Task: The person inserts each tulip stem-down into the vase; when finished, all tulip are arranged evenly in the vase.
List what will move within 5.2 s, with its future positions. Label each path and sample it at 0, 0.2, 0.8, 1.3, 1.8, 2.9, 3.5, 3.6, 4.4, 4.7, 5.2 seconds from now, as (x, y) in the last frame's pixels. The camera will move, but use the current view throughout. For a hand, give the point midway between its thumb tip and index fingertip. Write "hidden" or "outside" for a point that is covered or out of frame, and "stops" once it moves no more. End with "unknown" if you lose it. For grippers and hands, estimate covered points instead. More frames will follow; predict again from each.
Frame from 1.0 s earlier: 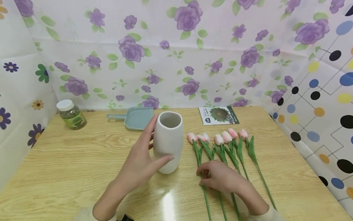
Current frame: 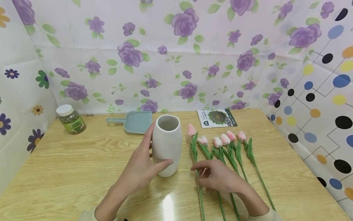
pink tulip with green stem: (197, 170) (197, 165) (205, 150) (213, 126) (213, 107) (215, 86) (213, 82) (212, 84) (198, 90) (188, 87) (165, 98)
left hand: (163, 140) (163, 142) (160, 142) (155, 140) stops
right hand: (191, 174) (192, 170) (198, 151) (204, 127) (205, 105) (205, 84) (202, 83) (200, 85) (185, 92) (173, 95) (156, 107)

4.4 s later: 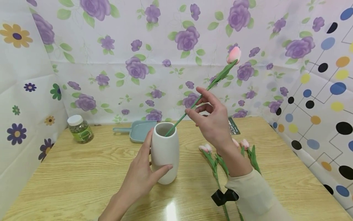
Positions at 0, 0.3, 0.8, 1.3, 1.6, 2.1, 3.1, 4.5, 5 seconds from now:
pink tulip with green stem: (201, 98) (191, 95) (170, 105) (165, 112) (163, 113) (163, 122) (169, 124) stops
right hand: (189, 100) (178, 103) (162, 114) (158, 120) (157, 122) (166, 133) (205, 150) (211, 183) (211, 184)

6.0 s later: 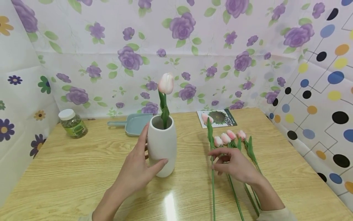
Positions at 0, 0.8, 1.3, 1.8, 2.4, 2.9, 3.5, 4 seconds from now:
pink tulip with green stem: (212, 157) (211, 142) (209, 133) (208, 124) (210, 115) (211, 104) (212, 99) (216, 96)
right hand: (206, 159) (205, 141) (204, 131) (203, 122) (205, 111) (206, 100) (207, 95) (212, 91)

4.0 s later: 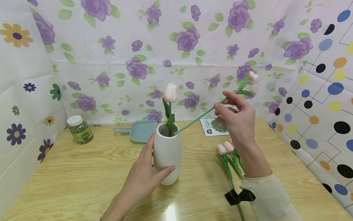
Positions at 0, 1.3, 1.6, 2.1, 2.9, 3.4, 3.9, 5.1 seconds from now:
pink tulip with green stem: (220, 103) (216, 84) (209, 85) (194, 92) (181, 109) (180, 112) (173, 127) (173, 127)
right hand: (215, 99) (207, 87) (199, 88) (184, 99) (175, 117) (174, 120) (185, 134) (225, 161)

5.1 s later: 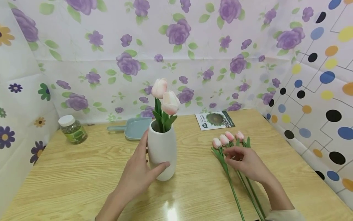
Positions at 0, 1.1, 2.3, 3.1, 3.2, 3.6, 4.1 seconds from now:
pink tulip with green stem: (227, 173) (227, 173) (225, 172) (220, 172) (220, 172) (217, 169) (216, 164)
right hand: (221, 155) (222, 168) (217, 174) (213, 171) (213, 171) (212, 167) (210, 163)

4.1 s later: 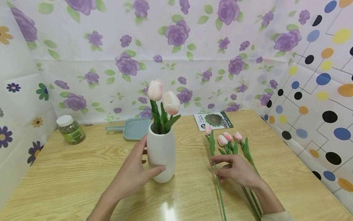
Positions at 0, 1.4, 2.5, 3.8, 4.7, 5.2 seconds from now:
pink tulip with green stem: (215, 165) (217, 158) (216, 156) (216, 149) (213, 136) (215, 122)
right hand: (209, 163) (212, 156) (211, 154) (211, 144) (208, 132) (209, 117)

